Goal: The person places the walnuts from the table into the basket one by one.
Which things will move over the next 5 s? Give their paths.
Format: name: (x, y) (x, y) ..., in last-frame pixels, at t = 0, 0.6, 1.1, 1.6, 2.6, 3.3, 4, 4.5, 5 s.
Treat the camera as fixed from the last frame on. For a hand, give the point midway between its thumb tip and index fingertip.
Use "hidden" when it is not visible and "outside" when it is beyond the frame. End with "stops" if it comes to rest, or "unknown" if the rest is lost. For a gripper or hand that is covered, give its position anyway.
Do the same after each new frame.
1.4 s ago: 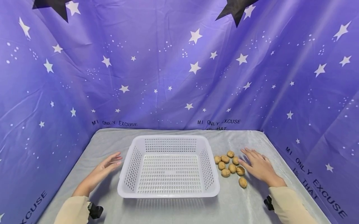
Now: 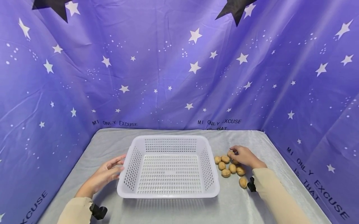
walnut: (231, 154) (231, 153) (229, 145) (215, 137) (166, 145) (154, 156) (152, 158) stops
right hand: (233, 153) (234, 154) (231, 145) (217, 137) (167, 146) (153, 157) (153, 156) (157, 148) (169, 142)

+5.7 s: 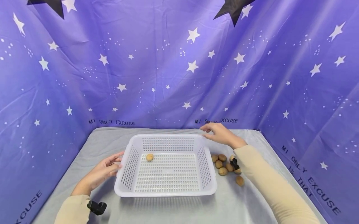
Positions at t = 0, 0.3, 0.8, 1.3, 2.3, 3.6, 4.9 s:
walnut: (222, 158) (222, 158) (222, 158) (222, 158) (217, 143) (174, 141) (160, 157)
right hand: (205, 133) (213, 138) (221, 153) (224, 159) (220, 144) (174, 142) (161, 158)

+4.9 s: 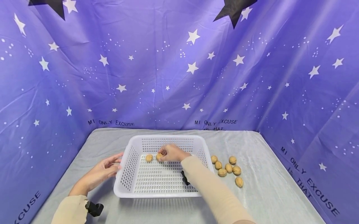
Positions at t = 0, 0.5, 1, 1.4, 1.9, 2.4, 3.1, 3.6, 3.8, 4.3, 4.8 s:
walnut: (214, 159) (214, 159) (214, 159) (214, 159) (214, 159) (214, 159) (214, 159) (214, 156) (215, 152) (214, 141) (198, 138)
right hand: (160, 159) (161, 156) (167, 152) (179, 146) (201, 141) (214, 147) (216, 158) (217, 155) (217, 151) (216, 141) (199, 138)

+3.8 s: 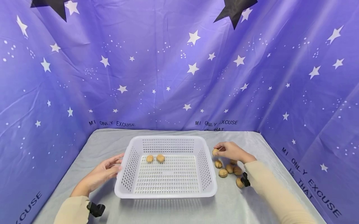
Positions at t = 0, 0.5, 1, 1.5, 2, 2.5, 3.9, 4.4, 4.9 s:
walnut: (215, 152) (215, 142) (199, 138) (181, 143) (172, 154) (170, 158) stops
right hand: (218, 152) (217, 141) (200, 139) (180, 143) (173, 154) (170, 159) (193, 140) (213, 144) (219, 159)

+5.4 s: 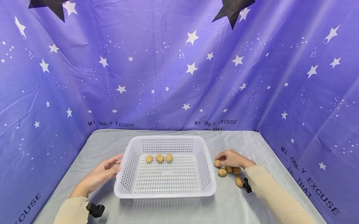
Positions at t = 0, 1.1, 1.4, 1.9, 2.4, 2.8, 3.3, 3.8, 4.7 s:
walnut: (218, 164) (217, 147) (208, 141) (187, 143) (179, 150) (178, 157) stops
right hand: (219, 164) (219, 146) (210, 141) (189, 143) (180, 152) (178, 158) (178, 159) (179, 153) (197, 141)

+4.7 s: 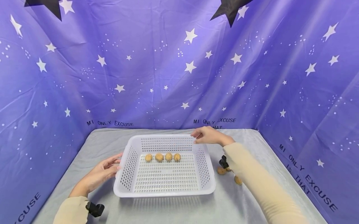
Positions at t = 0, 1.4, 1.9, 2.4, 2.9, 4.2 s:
walnut: hidden (232, 159) (230, 158) (232, 157) (227, 144) (171, 148)
right hand: (196, 140) (233, 158) (232, 156) (233, 157) (228, 144) (171, 150)

